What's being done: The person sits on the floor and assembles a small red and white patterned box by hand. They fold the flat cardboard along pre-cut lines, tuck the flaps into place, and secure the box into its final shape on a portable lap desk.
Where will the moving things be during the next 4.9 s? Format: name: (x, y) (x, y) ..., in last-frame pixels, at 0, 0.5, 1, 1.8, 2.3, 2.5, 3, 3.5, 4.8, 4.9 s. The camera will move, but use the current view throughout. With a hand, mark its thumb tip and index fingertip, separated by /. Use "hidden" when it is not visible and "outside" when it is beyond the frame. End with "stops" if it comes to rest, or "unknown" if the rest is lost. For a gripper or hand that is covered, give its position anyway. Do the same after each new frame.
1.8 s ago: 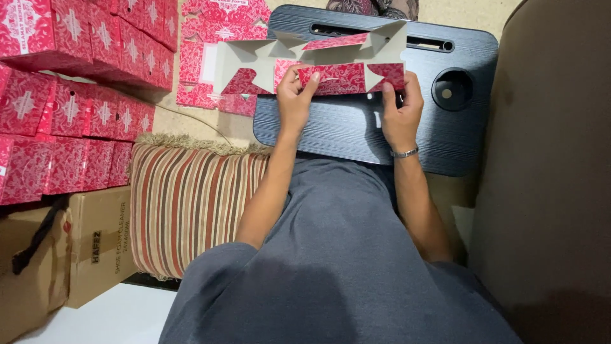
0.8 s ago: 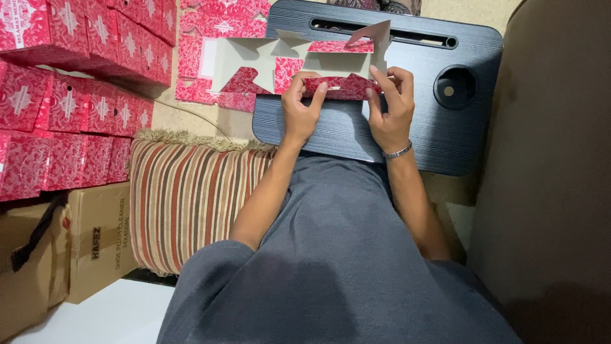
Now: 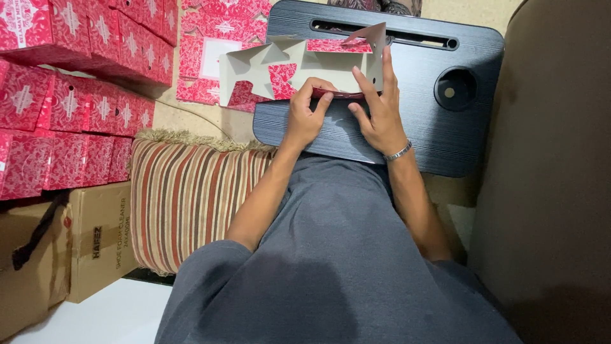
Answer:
red and white patterned cardboard box: (313, 67) (315, 68) (312, 67) (332, 52) (331, 56) (335, 56) (350, 62) (316, 61) (344, 68) (345, 67)
left hand: (331, 91)/(332, 90) (336, 97)/(337, 98) (329, 92)/(329, 93) (319, 81)/(287, 51) (328, 85)/(321, 65) (322, 91)/(336, 73) (335, 95)/(339, 78) (290, 92)/(287, 79) (338, 106)/(339, 106) (338, 107)/(339, 107)
right hand: (349, 102)/(354, 69) (362, 93)/(362, 64) (358, 96)/(358, 75) (383, 82)/(379, 86) (365, 91)/(367, 92) (360, 95)/(360, 97) (374, 94)/(390, 58) (335, 130)/(331, 104) (359, 93)/(362, 88) (359, 93)/(365, 89)

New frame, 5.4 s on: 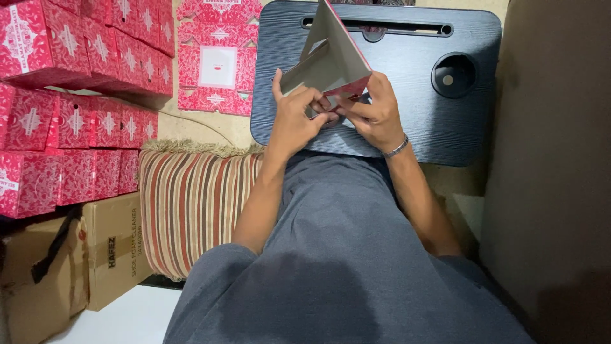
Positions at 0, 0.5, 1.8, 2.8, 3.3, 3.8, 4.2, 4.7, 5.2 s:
red and white patterned cardboard box: (329, 67) (327, 68) (344, 77) (348, 148) (337, 161) (329, 162) (332, 153) (330, 153) (333, 142)
left hand: (338, 115)/(328, 107) (333, 120)/(324, 116) (346, 147)/(351, 131) (328, 161)/(326, 134) (308, 173)/(312, 187) (310, 162)/(278, 186) (333, 162)/(334, 172) (317, 152)/(321, 162) (314, 129)/(316, 115)
right hand: (336, 106)/(335, 101) (346, 94)/(355, 87) (359, 103)/(391, 77) (388, 139)/(397, 119) (387, 147)/(373, 162) (369, 149)/(355, 166) (331, 171)/(338, 165) (346, 149)/(351, 146) (369, 121)/(374, 119)

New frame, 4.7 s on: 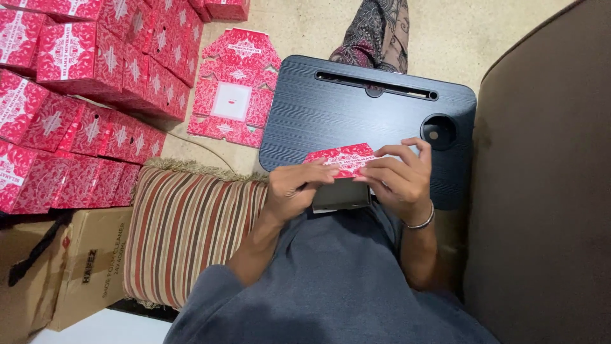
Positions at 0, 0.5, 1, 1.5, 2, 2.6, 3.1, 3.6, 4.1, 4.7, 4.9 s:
red and white patterned cardboard box: (341, 175) (344, 166) (351, 141) (357, 141) (351, 144) stops
left hand: (330, 173)/(333, 182) (329, 153)/(333, 141) (313, 151)/(316, 131) (316, 165)/(322, 132) (314, 168)/(321, 130) (320, 147)/(314, 124) (325, 149)/(319, 126) stops
right hand: (356, 173)/(360, 172) (375, 153)/(380, 152) (379, 154)/(386, 130) (381, 172)/(385, 114) (379, 161)/(379, 121) (378, 146)/(389, 141) (376, 145)/(384, 146) (380, 143)/(385, 147) stops

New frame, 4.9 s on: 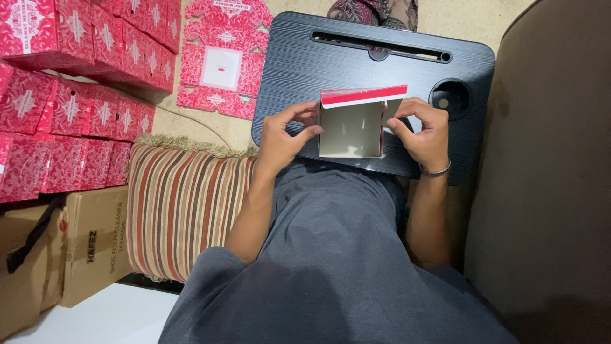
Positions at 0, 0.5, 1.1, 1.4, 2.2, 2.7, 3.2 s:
red and white patterned cardboard box: (353, 120) (348, 111) (347, 110) (344, 99) (341, 97) (342, 97) (328, 108)
left hand: (324, 128)/(316, 103) (318, 118)/(310, 96) (316, 123)/(314, 110) (314, 123)/(312, 121) (311, 124)/(308, 125) (319, 134)/(308, 95) (324, 156)/(294, 89)
right hand: (387, 118)/(392, 120) (381, 116)/(396, 111) (378, 131)/(381, 116) (370, 125)/(375, 123) (363, 127)/(370, 127) (371, 115)/(379, 89) (359, 126)/(358, 91)

